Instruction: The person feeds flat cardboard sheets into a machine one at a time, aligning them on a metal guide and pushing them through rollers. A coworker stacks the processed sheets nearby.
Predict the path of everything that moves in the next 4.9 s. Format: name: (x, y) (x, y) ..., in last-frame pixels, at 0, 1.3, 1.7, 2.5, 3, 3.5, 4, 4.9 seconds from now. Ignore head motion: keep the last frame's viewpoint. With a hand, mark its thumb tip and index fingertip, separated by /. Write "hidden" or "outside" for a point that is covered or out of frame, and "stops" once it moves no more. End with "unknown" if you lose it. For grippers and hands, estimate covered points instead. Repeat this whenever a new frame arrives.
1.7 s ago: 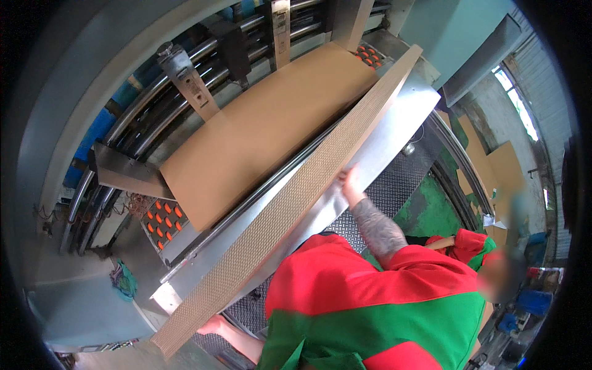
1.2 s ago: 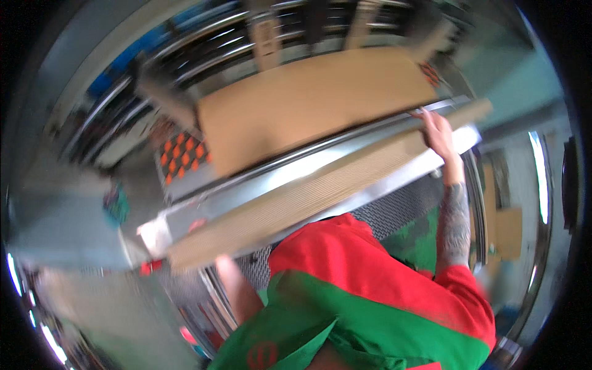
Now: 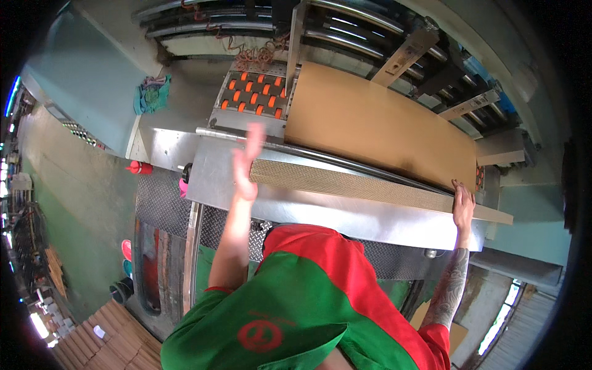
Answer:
stack of brown cardboard sheets: (370, 191) (381, 192) (382, 186) (373, 192) (381, 184) stops
left hand: (227, 150)/(249, 125) (222, 161)/(239, 122) (228, 166)/(244, 129) (241, 161)/(262, 123) (236, 159)/(258, 118) unknown

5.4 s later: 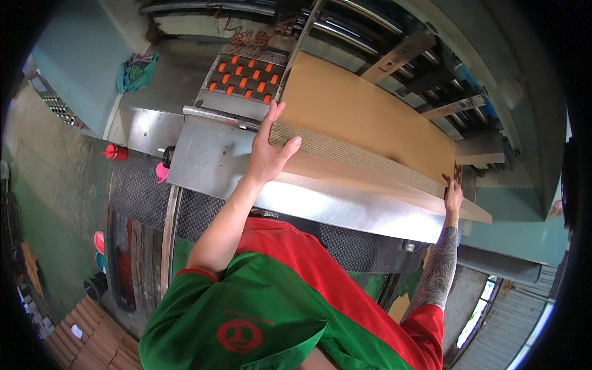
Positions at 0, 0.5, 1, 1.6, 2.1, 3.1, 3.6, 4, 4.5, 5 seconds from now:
stack of brown cardboard sheets: (372, 172) (371, 170) (371, 169) (371, 168) (370, 169) (370, 170) (370, 167) (372, 167) (371, 169) (383, 181)
left hand: (300, 141)/(275, 101) (299, 140)/(273, 98) (296, 135)/(272, 96) (297, 135)/(273, 97) (296, 133)/(272, 96) (259, 97)/(264, 90) (275, 96)/(274, 97) (257, 97)/(260, 87) (298, 132)/(287, 104) (285, 129)/(281, 118)

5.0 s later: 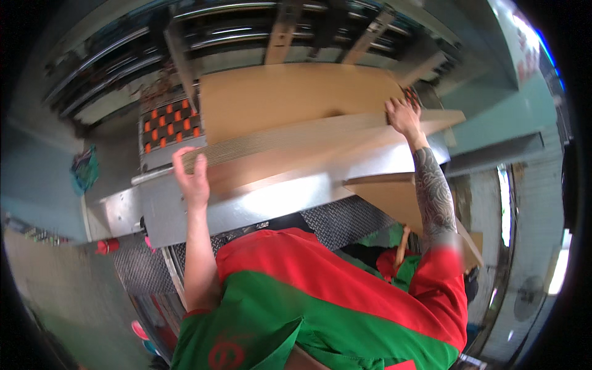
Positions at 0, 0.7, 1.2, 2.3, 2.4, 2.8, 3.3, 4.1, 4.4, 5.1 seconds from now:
stack of brown cardboard sheets: (319, 146) (319, 136) (297, 132) (311, 133) (312, 130) (313, 136) (318, 154) (316, 170) (315, 173) (314, 132)
stack of brown cardboard sheets: (407, 196) (366, 200) (316, 157) (308, 161) (312, 156) (314, 164) (320, 186) (322, 206) (322, 209) (334, 201)
right hand: (388, 105)/(393, 99) (347, 213)/(353, 179) (301, 169)/(308, 136) (328, 156)/(327, 109) (329, 156)/(329, 111) (329, 163)/(333, 119) (327, 184)/(327, 139) (340, 182)/(330, 146) (340, 180)/(330, 154) (317, 133)/(322, 116)

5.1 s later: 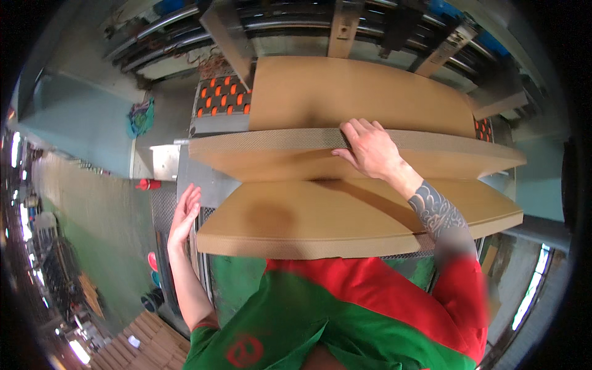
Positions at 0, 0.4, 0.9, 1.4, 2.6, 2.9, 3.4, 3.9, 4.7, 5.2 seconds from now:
stack of brown cardboard sheets: (333, 150) (354, 153) (329, 173) (320, 182) (320, 179) (323, 186) (322, 196) (315, 178) (299, 169) (317, 171)
stack of brown cardboard sheets: (342, 222) (342, 222) (342, 222) (334, 235) (323, 226) (308, 223) stops
flat pile of brown cardboard sheets: (356, 95) (356, 95) (356, 95) (356, 95) (356, 95) (356, 95) (344, 101) (348, 104) (360, 102) (360, 102)
left hand: (200, 206)/(193, 186) (232, 167)/(232, 161) (234, 180)/(237, 165) (227, 184)/(231, 165) (231, 186)/(236, 165) (233, 181)/(237, 166) (237, 185)/(239, 173) (231, 175)/(238, 164) (252, 188)/(247, 165) (250, 179)/(252, 161)
right hand: (336, 153)/(349, 134) (339, 151)/(349, 130) (344, 191)/(352, 163) (345, 217)/(350, 183) (341, 232)/(343, 183) (346, 168)/(344, 157) (324, 144)/(328, 145) (322, 141)/(327, 142) (342, 211)/(345, 171) (360, 188)/(353, 158)

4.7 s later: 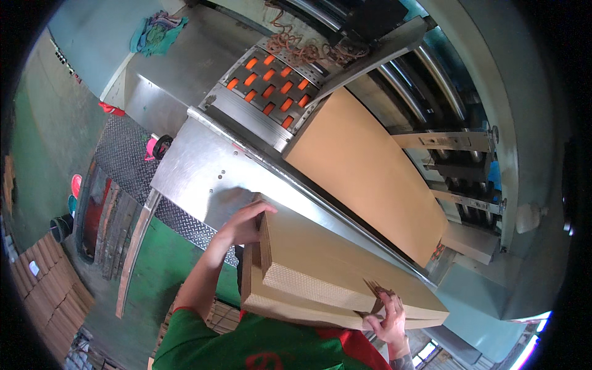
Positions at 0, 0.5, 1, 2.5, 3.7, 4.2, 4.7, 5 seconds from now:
stack of brown cardboard sheets: (342, 266) (341, 259) (336, 246) (351, 202) (357, 185) (354, 187) (370, 189) (373, 180)
stack of brown cardboard sheets: (324, 313) (324, 313) (324, 313) (324, 313) (324, 313) (324, 313) (324, 313) (377, 288)
left hand: (269, 240)/(276, 213) (263, 219)/(276, 202) (272, 203)/(274, 188) (280, 140)/(260, 134) (291, 134)/(272, 130) (281, 137)/(281, 137) (294, 143)/(278, 146) (253, 168)/(255, 172)
right hand: (362, 318)/(380, 293) (372, 296)/(385, 279) (407, 317)/(429, 303) (388, 268)/(377, 265) (402, 241)/(395, 238) (402, 240)/(395, 237) (404, 249)/(401, 246) (385, 330)/(400, 302)

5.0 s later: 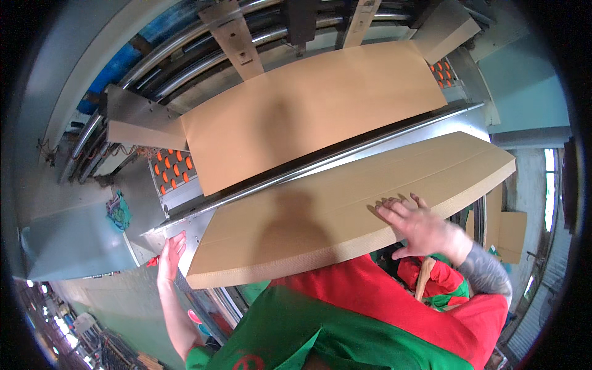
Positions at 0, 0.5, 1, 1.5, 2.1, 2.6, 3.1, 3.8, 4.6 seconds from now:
stack of brown cardboard sheets: (342, 213) (325, 183) (328, 191) (341, 186) (325, 223) (332, 216) (326, 166) (327, 160) (316, 134)
left hand: (168, 238)/(183, 233) (172, 247)/(185, 233) (185, 259)/(192, 232) (197, 255)/(211, 236) (180, 287)/(185, 281) (166, 288)/(171, 276) (189, 244)/(197, 234) (232, 254)/(238, 243) (209, 202)/(215, 196)
right hand: (396, 249)/(380, 205) (390, 201)/(391, 179) (384, 205)/(385, 173) (373, 213)/(378, 186) (491, 204)/(491, 192) (398, 173)/(388, 165) (406, 178)/(395, 177) (412, 157)/(401, 160) (397, 126)/(389, 129)

